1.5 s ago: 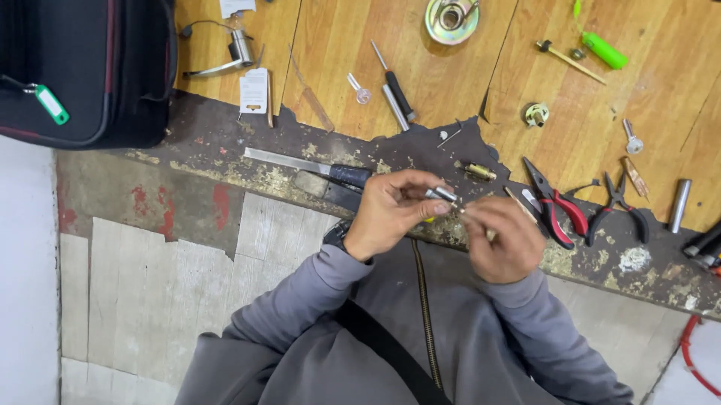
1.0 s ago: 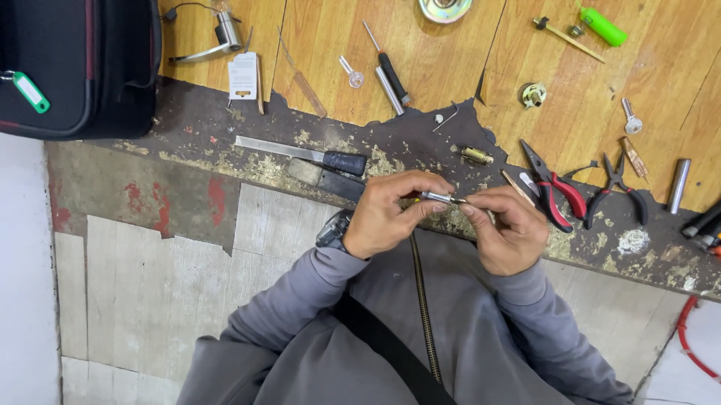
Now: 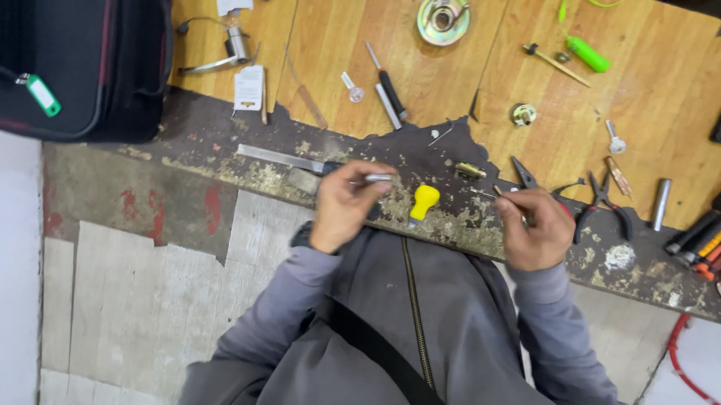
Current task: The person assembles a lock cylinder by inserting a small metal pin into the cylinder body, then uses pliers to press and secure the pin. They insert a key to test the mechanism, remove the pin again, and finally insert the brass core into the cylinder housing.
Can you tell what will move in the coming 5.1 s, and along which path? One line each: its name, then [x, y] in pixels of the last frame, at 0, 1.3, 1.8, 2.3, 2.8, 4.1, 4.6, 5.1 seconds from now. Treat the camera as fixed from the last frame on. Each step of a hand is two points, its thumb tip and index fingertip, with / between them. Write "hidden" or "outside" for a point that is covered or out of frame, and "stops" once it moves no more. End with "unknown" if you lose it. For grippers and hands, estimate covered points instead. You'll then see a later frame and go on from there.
silver lock cylinder: [377, 178] [434, 217] [452, 210] [463, 160] [447, 163] hidden [433, 167] [408, 162]
small silver key: [487, 194] hidden hidden [459, 200] stops
silver lever door handle: [234, 53] [227, 58] [190, 33] [416, 185] [410, 182] [409, 168] [416, 168] [387, 176]
left hand: [393, 183]/[387, 171] [234, 60]/[221, 50] [169, 36]/[194, 27] [408, 140]/[443, 152] [409, 143]/[441, 150] [404, 167]/[438, 139] [435, 188]/[419, 149] [391, 158]/[416, 148]
right hand: [498, 193]/[503, 195] [437, 220]/[433, 205] [459, 214]/[455, 198] [465, 171]/[487, 147] [451, 168]/[466, 150] [445, 182]/[457, 165] [458, 176]/[451, 162] [413, 174]/[417, 157]

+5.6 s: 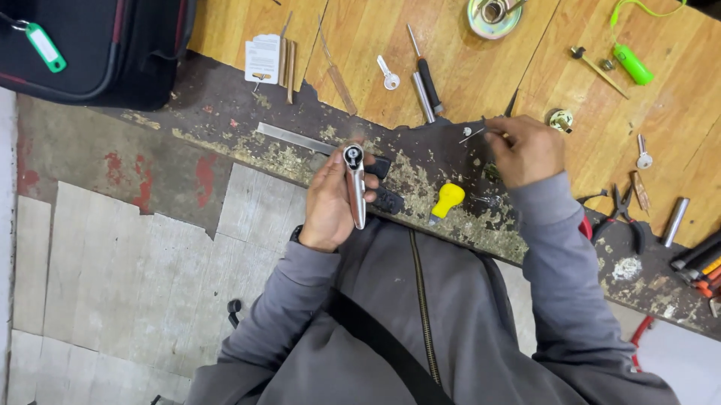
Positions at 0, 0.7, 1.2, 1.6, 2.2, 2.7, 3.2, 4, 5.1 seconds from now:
silver lock cylinder: [353, 154] [449, 128] [466, 127] [467, 129] [470, 132] [472, 133] [476, 137] [476, 140] [485, 144]
silver lever door handle: [355, 173] [435, 147] [456, 145] [456, 147] [459, 146] [460, 144] [462, 151] [464, 153] [469, 152]
small metal retaining pin: [467, 132] [474, 147] [480, 143] [474, 147] [469, 148] [472, 147] [476, 150] [485, 158] [484, 152]
left hand: [340, 154]/[360, 139] [426, 132]/[442, 112] [444, 134]/[451, 115] [445, 135]/[453, 114] [444, 141]/[448, 121] [452, 144]/[456, 121] [453, 144]/[459, 125] [453, 147]/[459, 126] [459, 151]/[464, 129]
right hand: [489, 133]/[487, 123] [471, 153]/[480, 137] [473, 145]/[485, 134] [475, 149]/[484, 141] [479, 148]/[484, 145] [471, 150]/[482, 144] [490, 151]/[483, 152] [485, 158]/[490, 159] [482, 156]/[487, 154]

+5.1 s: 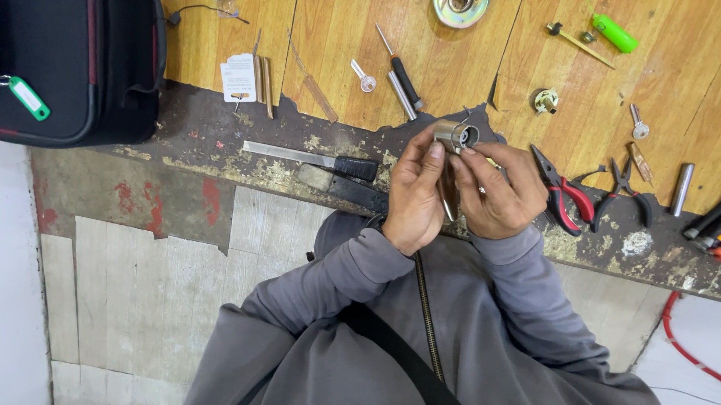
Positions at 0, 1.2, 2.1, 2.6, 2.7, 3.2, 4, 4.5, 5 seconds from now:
silver lock cylinder: [465, 136] hidden [460, 132] [462, 135] [464, 135] [469, 138] [463, 136] [471, 147] [471, 154]
silver lever door handle: [449, 146] [449, 144] [445, 145] [450, 146] [452, 146] [453, 146] [448, 145] [458, 154] [461, 158]
small metal retaining pin: [458, 147] [464, 150] [486, 146] [463, 150] [464, 149] [463, 151] [455, 148] [465, 160] [458, 172]
left hand: [439, 147]/[442, 123] [439, 149]/[434, 121] [437, 148]/[435, 125] [441, 146]/[441, 122] [443, 145]/[442, 119] [446, 149]/[442, 123] [442, 149]/[438, 120] [447, 156]/[452, 124] [450, 158]/[459, 126]
right hand: [458, 151]/[462, 149] [456, 153]/[474, 146] [491, 151]/[482, 142] [462, 151]/[472, 148] [460, 149]/[472, 148] [459, 151]/[468, 152] [456, 153]/[461, 150] [465, 166]/[483, 162] [467, 168]/[475, 141]

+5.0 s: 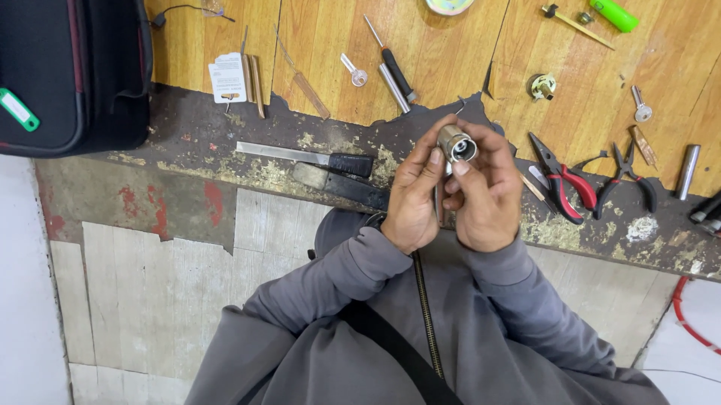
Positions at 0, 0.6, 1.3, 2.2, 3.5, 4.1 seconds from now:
left hand: [441, 152]/[449, 119] [435, 155]/[448, 123] [434, 163]/[447, 142] [438, 155]/[452, 138] [459, 160]/[438, 129] [448, 153]/[437, 122]
right hand: [457, 162]/[466, 134] [451, 177]/[466, 137] [463, 168]/[466, 139] [459, 173]/[471, 152] [480, 162]/[485, 137] [466, 156]/[471, 136]

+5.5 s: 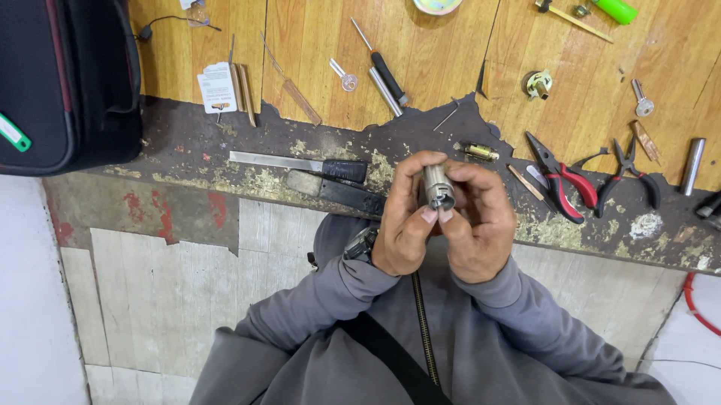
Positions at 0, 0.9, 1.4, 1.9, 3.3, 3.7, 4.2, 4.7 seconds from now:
silver lock cylinder: hidden [433, 171] [425, 167] hidden [443, 160] [469, 161] [475, 165] [481, 172]
silver lever door handle: [437, 189] [429, 176] [421, 170] [425, 189] [432, 180] [456, 181] [460, 185] [464, 188]
brass cylindrical core: [481, 152] [481, 152] [481, 152] [481, 152] [509, 160] [533, 158] [544, 157] [562, 163]
left hand: [432, 207]/[435, 153] [425, 183]/[431, 148] [421, 179]/[429, 151] [427, 200]/[436, 169] [428, 171]/[447, 142] [451, 173]/[474, 143] [456, 173]/[479, 148] [463, 174]/[484, 152]
right hand: [444, 206]/[456, 174] [440, 185]/[441, 155] [450, 198]/[444, 171] [446, 213]/[434, 191] [507, 173]/[525, 148] [544, 178]/[550, 152] [564, 175]/[533, 156] [564, 190]/[564, 145]

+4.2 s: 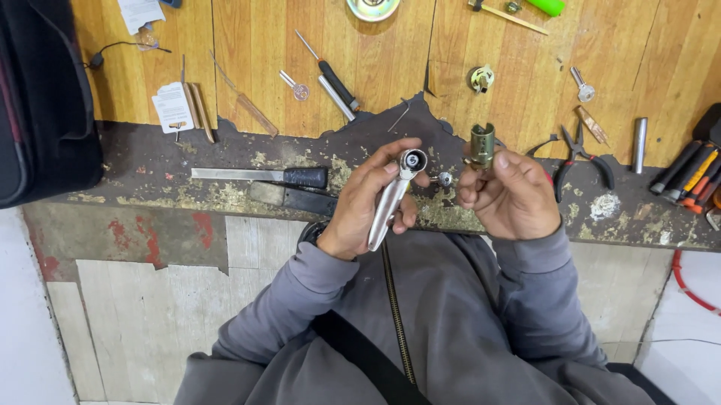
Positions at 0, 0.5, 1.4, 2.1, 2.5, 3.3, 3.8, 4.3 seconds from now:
silver lever door handle: [402, 180] [405, 183] [406, 182] [410, 185] [412, 186] [414, 189] stops
brass cylindrical core: [481, 146] [490, 149] [447, 174] [445, 186] [442, 185] [436, 195] [442, 216] [444, 217]
left hand: [394, 169]/[418, 143] [400, 169]/[421, 146] [412, 181]/[413, 156] [413, 187]/[424, 156] [413, 185]/[429, 160] [413, 193]/[431, 162] [414, 207]/[428, 172] [410, 213]/[427, 172]
right hand: [501, 162]/[472, 147] [496, 176]/[491, 133] [465, 165]/[481, 188] [436, 207]/[470, 167] [426, 195]/[446, 165] [421, 202]/[438, 174] [426, 218]/[449, 192] [421, 221]/[446, 192]

